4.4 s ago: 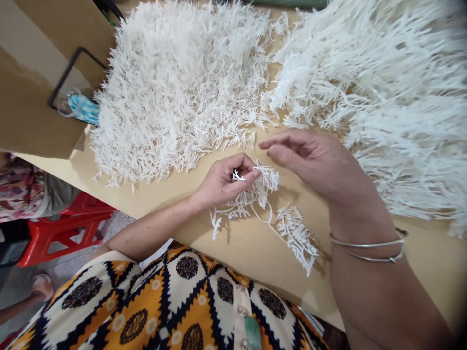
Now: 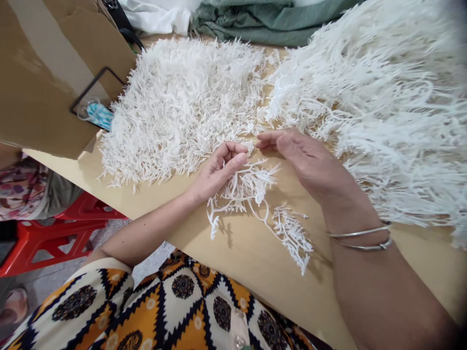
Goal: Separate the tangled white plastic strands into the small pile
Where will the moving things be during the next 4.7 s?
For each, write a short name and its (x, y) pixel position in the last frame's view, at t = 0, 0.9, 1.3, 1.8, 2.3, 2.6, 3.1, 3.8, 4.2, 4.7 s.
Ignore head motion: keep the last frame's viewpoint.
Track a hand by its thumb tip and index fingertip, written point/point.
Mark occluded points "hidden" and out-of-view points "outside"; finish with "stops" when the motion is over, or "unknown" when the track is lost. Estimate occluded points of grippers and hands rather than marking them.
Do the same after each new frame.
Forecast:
white branched plastic sprig: (259, 201) (267, 190) (260, 190) (257, 195) (257, 203) (255, 202) (256, 209) stops
left hand: (247, 154)/(245, 156) (242, 161)/(239, 143) (243, 165)/(241, 141) (241, 165)/(245, 144) (244, 164)/(244, 158) (243, 162)/(241, 165) (247, 166)/(243, 176) (251, 167)/(239, 177) (250, 170)/(241, 181) (251, 167)/(242, 177)
right hand: (267, 143)/(255, 143) (277, 151)/(286, 144) (254, 157)/(257, 152) (248, 146)/(254, 155) (239, 162)/(239, 151) (245, 155)/(248, 157) unknown

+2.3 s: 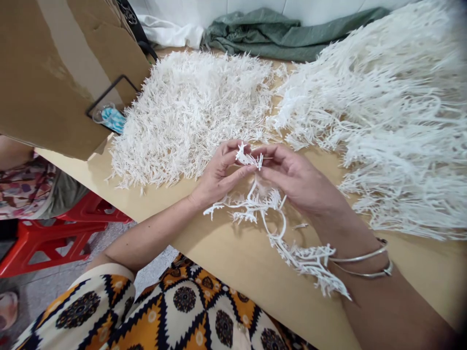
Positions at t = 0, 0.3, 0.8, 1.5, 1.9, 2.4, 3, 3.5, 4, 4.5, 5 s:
white branched plastic sprig: (269, 209) (266, 208) (267, 216) (267, 217) (265, 217) (267, 217) (265, 220) (259, 222) (265, 225) (260, 221) (266, 215)
left hand: (256, 170)/(255, 164) (255, 168)/(251, 171) (259, 172)/(253, 182) (262, 173)/(249, 182) (262, 176)/(251, 187) (262, 173)/(252, 183) (265, 178)/(250, 188) (265, 180)/(247, 192) (262, 175)/(252, 190) (264, 176)/(247, 189) (257, 167)/(253, 177)
right hand: (251, 167)/(251, 157) (257, 161)/(259, 163) unknown

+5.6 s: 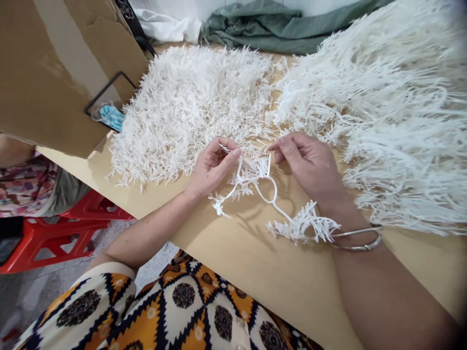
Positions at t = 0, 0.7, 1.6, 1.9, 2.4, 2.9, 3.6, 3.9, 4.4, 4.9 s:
white branched plastic sprig: (264, 190) (263, 182) (251, 194) (251, 189) (253, 188) (254, 189) (254, 193) (252, 191) (250, 193) (250, 197)
left hand: (241, 150)/(236, 153) (243, 155)/(234, 151) (236, 149)/(235, 150) (230, 142)/(226, 145) (250, 157)/(242, 156) (246, 153)/(244, 155) (242, 149)/(237, 159) (239, 143)/(236, 155) (243, 148)/(240, 157) (242, 148)/(238, 158)
right hand: (278, 136)/(272, 153) (265, 155)/(277, 151) (267, 168)/(269, 180) (253, 162)/(264, 155) (258, 151)/(267, 147) (261, 152)/(265, 150) (276, 140)/(283, 138) (257, 157)/(254, 149) (261, 150)/(263, 162) (278, 138)/(264, 142)

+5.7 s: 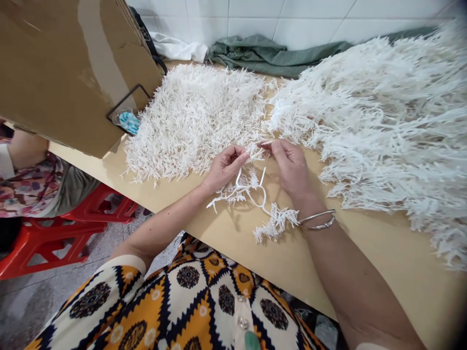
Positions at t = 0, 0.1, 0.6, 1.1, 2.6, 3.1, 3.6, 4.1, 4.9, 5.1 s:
white branched plastic sprig: (253, 192) (254, 191) (253, 193) (254, 196) (252, 192) (267, 185) (262, 183) (253, 181) (241, 187) (242, 185)
left hand: (252, 154)/(245, 160) (252, 153)/(245, 160) (254, 155)/(250, 159) (257, 159)/(250, 165) (241, 151)/(246, 152) (252, 175)/(251, 164) (267, 186)/(253, 168) (248, 156)/(247, 161) (255, 168)/(251, 162) (257, 167)/(254, 165)
right hand: (273, 141)/(263, 148) (272, 145)/(260, 147) (257, 152)/(261, 161) (265, 144)/(255, 155) (256, 178)/(259, 167) (284, 168)/(294, 164) (267, 172)/(276, 167) (261, 172)/(268, 172) (254, 168)/(257, 167) (257, 165)/(261, 164)

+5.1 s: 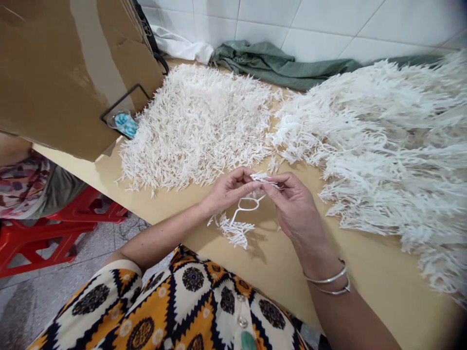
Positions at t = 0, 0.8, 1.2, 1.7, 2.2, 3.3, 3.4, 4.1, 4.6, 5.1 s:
white branched plastic sprig: (245, 202) (247, 217) (242, 202) (241, 205) (242, 203) (245, 201) (246, 201) (243, 206) (247, 201) (246, 202)
left hand: (262, 186)/(257, 182) (269, 195)/(261, 194) (260, 179)/(250, 182) (262, 183)/(254, 183) (258, 176)/(249, 188) (256, 176)/(251, 184) (258, 178)/(251, 185) (265, 195)/(256, 196) (257, 178)/(250, 186) (260, 183)/(252, 190)
right hand: (262, 183)/(265, 182) (270, 162)/(270, 166) (260, 181)/(257, 175) (258, 182)/(260, 184) (258, 173)/(260, 180) (257, 180)/(260, 174) (257, 181)/(262, 174) (278, 170)/(277, 172) (268, 173)/(262, 165) (266, 174)/(259, 173)

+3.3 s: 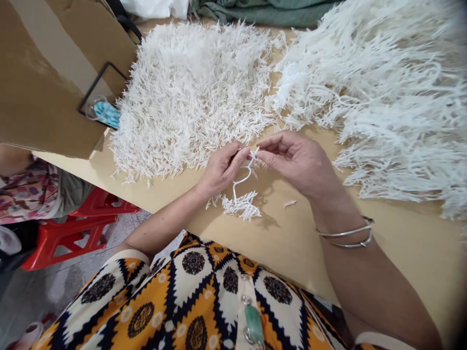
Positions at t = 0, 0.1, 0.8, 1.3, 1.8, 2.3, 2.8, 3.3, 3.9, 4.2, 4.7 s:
white branched plastic sprig: (242, 181) (243, 181) (241, 187) (245, 181) (244, 182) (240, 180) (247, 180) (242, 195) (245, 180) (247, 181) (248, 201)
left hand: (251, 151)/(248, 161) (254, 153)/(249, 162) (265, 172)/(255, 174) (253, 153)/(247, 163) (257, 159)/(250, 167) (243, 143)/(240, 155) (260, 156)/(251, 158) (266, 172)/(249, 175) (252, 154)/(244, 160) (256, 156)/(243, 164) (265, 174)/(254, 177)
right hand: (254, 155)/(257, 148) (255, 156)/(260, 148) (281, 141)/(278, 143) (266, 146)/(259, 137) (266, 147)/(257, 148) (275, 138)/(270, 120) (271, 144)/(264, 139) (283, 134)/(273, 133) (261, 149)/(259, 148) (263, 147)/(264, 152) (299, 121)/(299, 131)

